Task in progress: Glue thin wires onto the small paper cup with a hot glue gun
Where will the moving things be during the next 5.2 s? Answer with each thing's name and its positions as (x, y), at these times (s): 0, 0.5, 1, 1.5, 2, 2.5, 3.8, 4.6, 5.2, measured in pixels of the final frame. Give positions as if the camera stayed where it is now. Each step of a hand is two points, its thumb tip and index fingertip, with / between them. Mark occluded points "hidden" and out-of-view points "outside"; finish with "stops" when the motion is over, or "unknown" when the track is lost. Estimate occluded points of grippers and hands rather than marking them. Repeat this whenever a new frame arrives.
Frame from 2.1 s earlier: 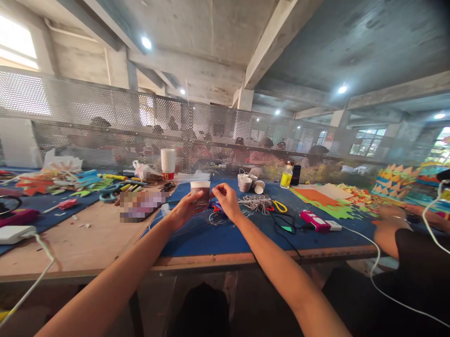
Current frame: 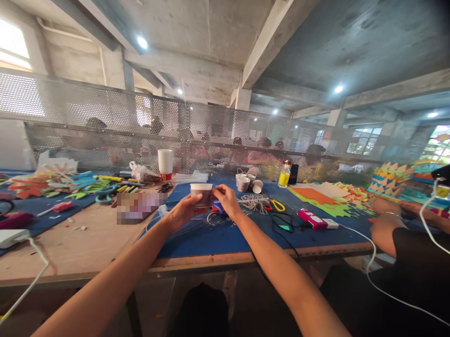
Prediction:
small paper cup: (201, 195) (201, 195) (201, 194) (198, 190) (201, 190) (198, 190) (197, 188) (194, 185) (192, 188)
blue hot glue gun: (218, 208) (218, 208) (218, 208) hidden hidden hidden (218, 184) (213, 174) (210, 186)
left hand: (202, 196)/(210, 192) (203, 196)/(211, 193) (202, 196)/(210, 193) (199, 192)/(207, 189) (200, 192)/(207, 189) (201, 193)/(204, 190) (196, 188)/(202, 185) (202, 186)/(202, 184) (200, 192)/(202, 188)
right hand: (213, 190)/(214, 192) (212, 190)/(214, 192) (212, 190)/(213, 192) (203, 196)/(210, 191) (204, 197)/(211, 190) (206, 197)/(207, 197) (221, 191)/(226, 192) (216, 186)/(216, 185) (212, 196)/(214, 201)

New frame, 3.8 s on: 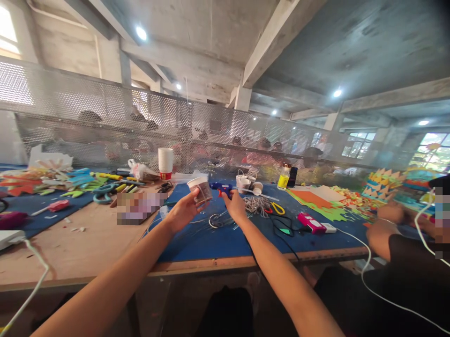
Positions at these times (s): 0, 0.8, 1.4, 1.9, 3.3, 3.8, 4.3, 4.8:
blue hot glue gun: (223, 188) (223, 182) (219, 194) stops
left hand: (199, 191)/(205, 187) (206, 188)/(205, 186) (203, 194)/(205, 191) stops
right hand: (223, 193)/(228, 194) (220, 189)/(220, 188) (215, 199)/(217, 204) (214, 200)/(218, 199) stops

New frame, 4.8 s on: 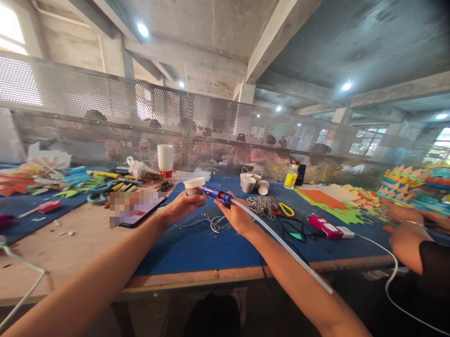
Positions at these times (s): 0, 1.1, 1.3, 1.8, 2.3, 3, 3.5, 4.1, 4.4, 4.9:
small paper cup: (195, 189) (194, 190) (194, 189) (194, 189) (195, 190) (195, 189) (195, 188) (202, 191) (204, 192) (206, 194)
blue hot glue gun: (219, 196) (222, 194) (222, 194) (222, 194) (223, 193) (225, 192) (225, 197) (226, 209) stops
left hand: (205, 198)/(207, 190) (203, 198)/(207, 189) (203, 198)/(206, 189) (202, 198)/(206, 189) (201, 198)/(205, 189) (200, 199)/(205, 189) (201, 193)/(206, 188) (207, 195)/(215, 193) stops
right hand: (216, 201)/(223, 201) (218, 200)/(224, 199) (218, 200)/(224, 199) (218, 200)/(224, 199) (219, 199)/(224, 197) (220, 197)/(224, 197) (222, 201)/(224, 208) (210, 199)/(215, 197) (211, 200)/(214, 201) (221, 192)/(222, 194)

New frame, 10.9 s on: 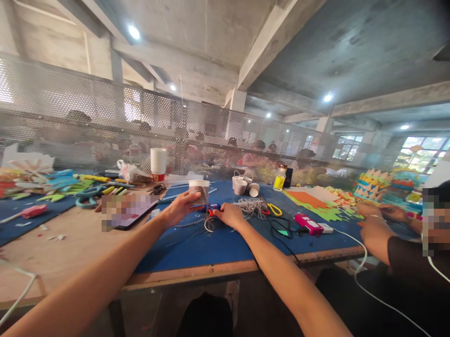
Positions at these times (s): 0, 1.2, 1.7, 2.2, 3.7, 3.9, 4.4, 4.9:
small paper cup: (199, 192) (194, 190) (194, 191) (189, 195) stops
blue hot glue gun: (215, 208) (222, 186) (220, 191) (220, 193) (214, 204) stops
left hand: (201, 194)/(206, 192) (194, 192)/(200, 189) (193, 192)/(200, 189) (190, 197)/(196, 194) (192, 201)/(195, 195) stops
right hand: (214, 210)/(220, 212) (216, 193)/(214, 197) (214, 196)/(215, 198) (214, 198)/(216, 199) (208, 208)/(212, 209) stops

